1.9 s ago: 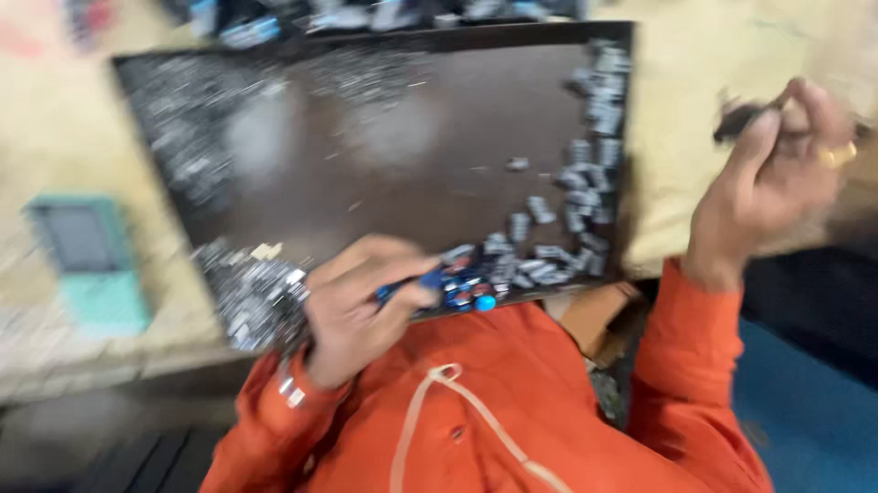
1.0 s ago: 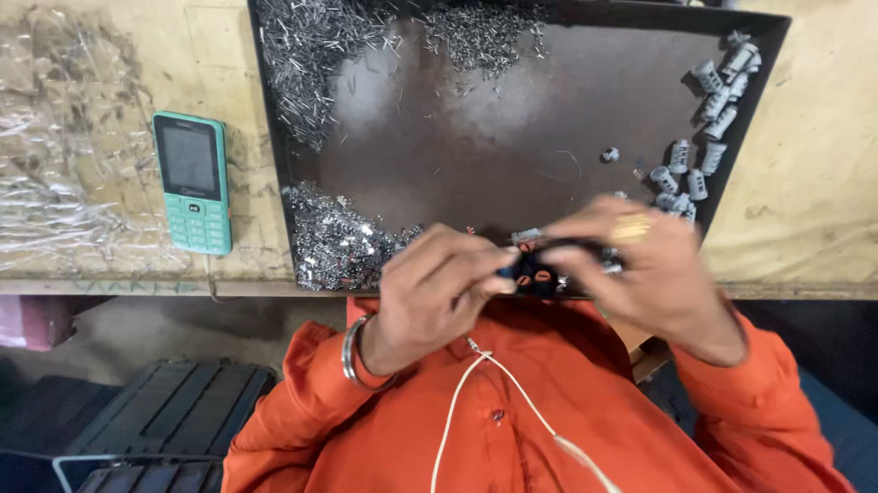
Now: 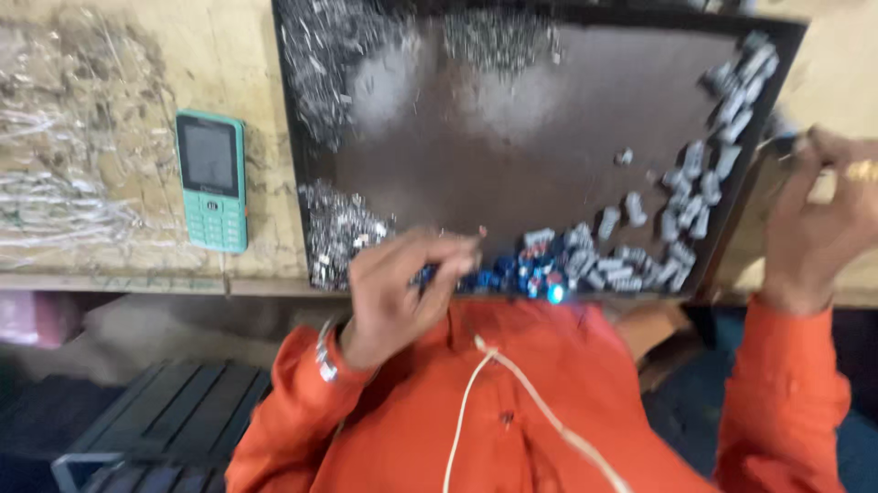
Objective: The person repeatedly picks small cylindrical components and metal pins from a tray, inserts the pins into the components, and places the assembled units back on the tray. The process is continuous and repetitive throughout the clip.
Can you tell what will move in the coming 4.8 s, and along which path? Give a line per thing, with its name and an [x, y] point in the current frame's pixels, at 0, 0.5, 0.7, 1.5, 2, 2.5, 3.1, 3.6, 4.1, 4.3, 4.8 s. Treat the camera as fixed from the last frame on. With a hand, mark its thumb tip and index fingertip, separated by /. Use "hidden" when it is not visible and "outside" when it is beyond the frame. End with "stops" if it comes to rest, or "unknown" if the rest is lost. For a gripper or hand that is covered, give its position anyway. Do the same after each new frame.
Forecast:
black-headed keys on a ring: [785, 144] [758, 160] stops
small metal lock core: hidden [400, 253] [418, 258] [438, 252] [450, 246] [468, 255] [403, 267] [414, 270] [415, 266] [420, 263] [423, 263]
left hand: [487, 265]/[475, 243] [413, 265]/[396, 244] [426, 257]/[415, 249] [430, 260]/[437, 250] [437, 247]/[452, 250] [457, 260]/[466, 260] [411, 267]/[409, 270] [417, 273]/[415, 276] [419, 271]/[418, 274] stops
right hand: [836, 128]/[834, 120] [448, 253]/[440, 245] [464, 206]/[456, 209] [413, 142]/[415, 127] [477, 253]/[469, 247] [479, 261]/[476, 252] [478, 166]/[477, 158] [447, 127]/[427, 118] [444, 121]/[445, 110] stops

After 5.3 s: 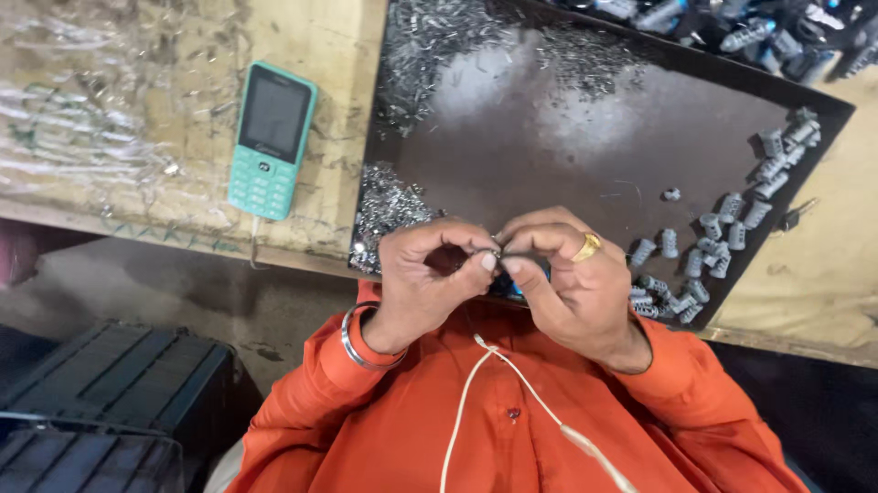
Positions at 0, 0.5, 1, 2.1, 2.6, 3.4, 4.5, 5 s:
grey slotted lock cylinder: hidden hidden hidden [584, 275] [577, 295] [492, 247] [507, 266] [545, 301]
blue lock cap: hidden hidden hidden hidden hidden hidden [523, 272] [561, 304]
small metal lock core: [494, 253] [508, 268] [538, 282] [568, 285] [564, 295] hidden hidden hidden
left hand: [487, 254]/[488, 250] [504, 270]/[495, 268] [533, 290]/[531, 281] [564, 293]/[558, 285] [561, 301]/[555, 297] [501, 257]/[499, 236] [498, 269]/[507, 254] [548, 312]/[563, 287]
right hand: [510, 256]/[515, 249] [522, 273]/[526, 265] [544, 294]/[554, 280] [599, 289]/[609, 274] [587, 302]/[587, 290] [546, 272]/[538, 260] [544, 274]/[540, 259] [579, 314]/[604, 297]

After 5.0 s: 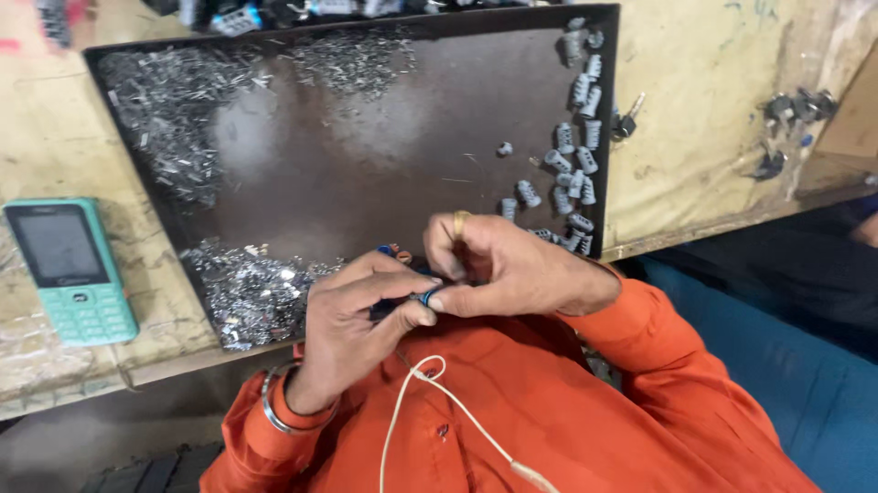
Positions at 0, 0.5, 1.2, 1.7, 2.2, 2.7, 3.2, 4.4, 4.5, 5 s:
black-headed keys on a ring: [627, 123] [698, 106] [434, 237] hidden hidden hidden hidden hidden hidden hidden
grey slotted lock cylinder: [414, 299] [413, 290] [465, 143] hidden hidden hidden hidden hidden hidden hidden
blue lock cap: [428, 296] [430, 288] [448, 160] hidden hidden hidden hidden hidden hidden hidden
small metal lock core: hidden hidden hidden hidden [301, 273] [355, 263] [354, 271] [390, 271] [361, 277] [326, 274]
left hand: [424, 306]/[424, 278] [432, 300]/[428, 275] [415, 272]/[403, 252] [372, 278]/[360, 256] [301, 288]/[283, 270] [350, 268]/[340, 264] [354, 285]/[351, 266] [382, 276]/[389, 266] [369, 278]/[371, 267] [325, 284]/[321, 279]
right hand: [445, 299]/[463, 271] [670, 125]/[697, 93] [451, 244]/[466, 214] [383, 4]/[369, 18] [346, 278]/[338, 264] [411, 123]/[414, 107] [424, 95]/[428, 80] [397, 260]/[378, 260] [351, 244]/[307, 238] [241, 137]/[241, 128]

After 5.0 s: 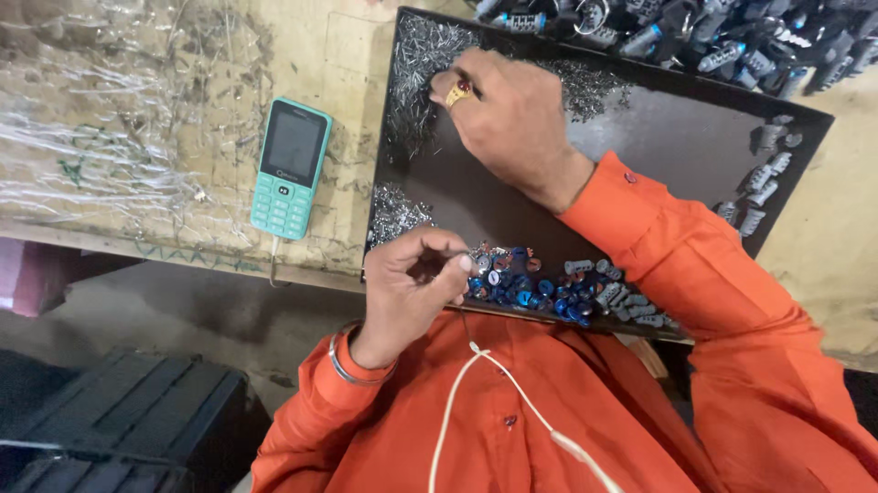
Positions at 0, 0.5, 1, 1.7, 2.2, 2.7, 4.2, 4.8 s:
grey slotted lock cylinder: hidden hidden hidden hidden hidden [711, 174] [585, 306] [569, 278]
small metal lock core: [465, 255] [479, 245] [514, 262] [527, 273] [538, 291] [544, 279] [569, 303] hidden
left hand: [461, 262]/[459, 257] [483, 244]/[480, 243] [513, 264]/[503, 268] [524, 276]/[514, 276] [531, 298]/[527, 295] [542, 289]/[539, 283] [569, 313]/[559, 307] [560, 287]/[560, 268]
right hand: [449, 114]/[454, 107] [511, 229]/[511, 221] [532, 268]/[539, 259] [546, 279]/[551, 268] [765, 153]/[806, 142] [695, 194]/[716, 176] [599, 311]/[587, 296] [581, 284]/[588, 286]

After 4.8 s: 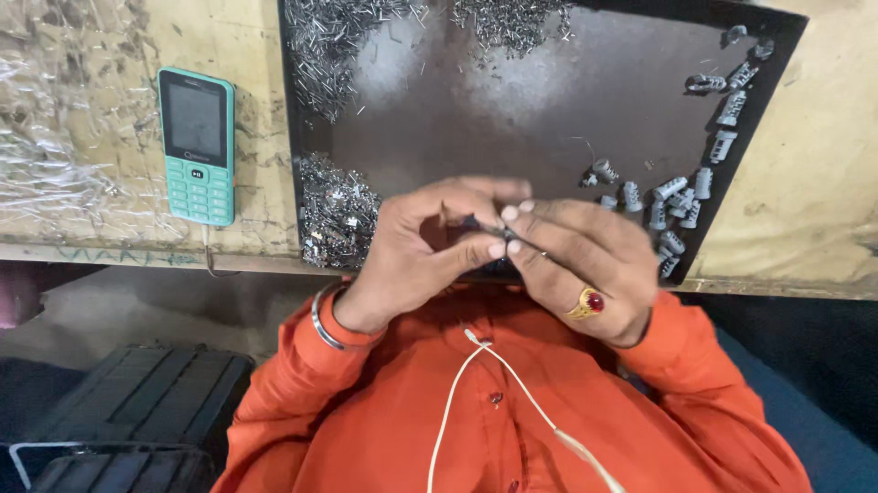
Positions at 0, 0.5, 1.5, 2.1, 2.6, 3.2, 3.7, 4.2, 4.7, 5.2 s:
black-headed keys on a ring: hidden hidden hidden [539, 210] [547, 229] [479, 230] hidden hidden hidden hidden
grey slotted lock cylinder: [502, 234] [483, 226] [471, 258] [502, 240] [496, 244] [464, 237] hidden hidden hidden hidden
blue lock cap: hidden [526, 235] [480, 266] [516, 240] [506, 245] [471, 237] hidden hidden hidden hidden
small metal lock core: hidden hidden hidden hidden hidden hidden hidden [411, 205] [448, 218] [448, 232]
left hand: [496, 244]/[491, 224] [474, 239]/[483, 217] [468, 273]/[476, 252] [520, 247]/[516, 221] [507, 252]/[503, 226] [478, 245]/[459, 213] [414, 224]/[417, 223] [403, 214]/[394, 193] [438, 230]/[436, 217] [438, 240]/[437, 223]
right hand: [518, 239]/[519, 241] [541, 240]/[542, 224] outside [563, 232]/[560, 199] [547, 246]/[571, 213] [502, 240]/[511, 227] unknown

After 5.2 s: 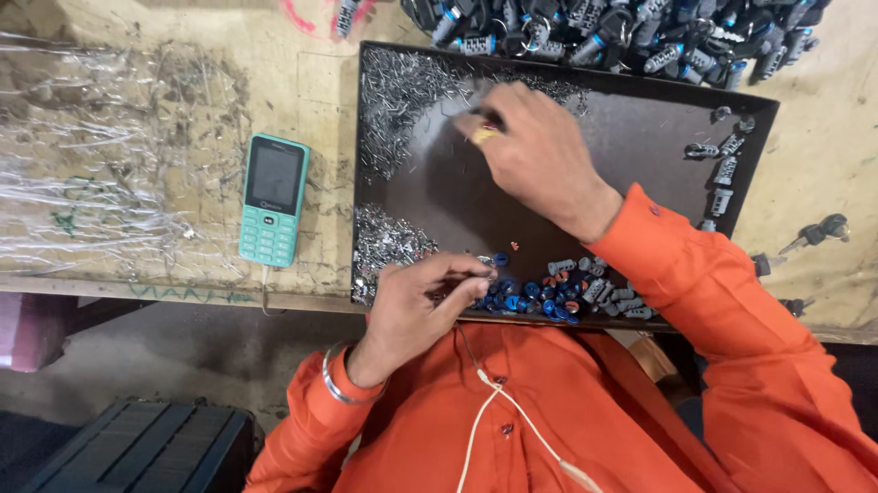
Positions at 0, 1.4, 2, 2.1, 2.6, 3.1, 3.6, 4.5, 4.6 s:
grey slotted lock cylinder: hidden hidden hidden hidden hidden hidden [659, 242] [562, 293] [564, 290]
small metal lock core: [487, 275] [488, 271] [466, 242] [454, 240] [499, 249] [504, 266] [506, 284] [546, 293] [545, 286]
left hand: [479, 283]/[477, 268] [490, 269]/[498, 268] [459, 246]/[458, 243] [460, 241]/[460, 238] [492, 251]/[490, 248] [501, 273]/[491, 273] [512, 289]/[505, 286] [545, 298]/[540, 295] [541, 289]/[537, 282]
right hand: [489, 140]/[480, 131] [495, 226]/[478, 201] [451, 166]/[444, 153] [466, 214]/[452, 199] [521, 258]/[526, 246] [519, 276]/[519, 263] [650, 243]/[662, 218] [567, 295]/[556, 279] [563, 287]/[554, 269]

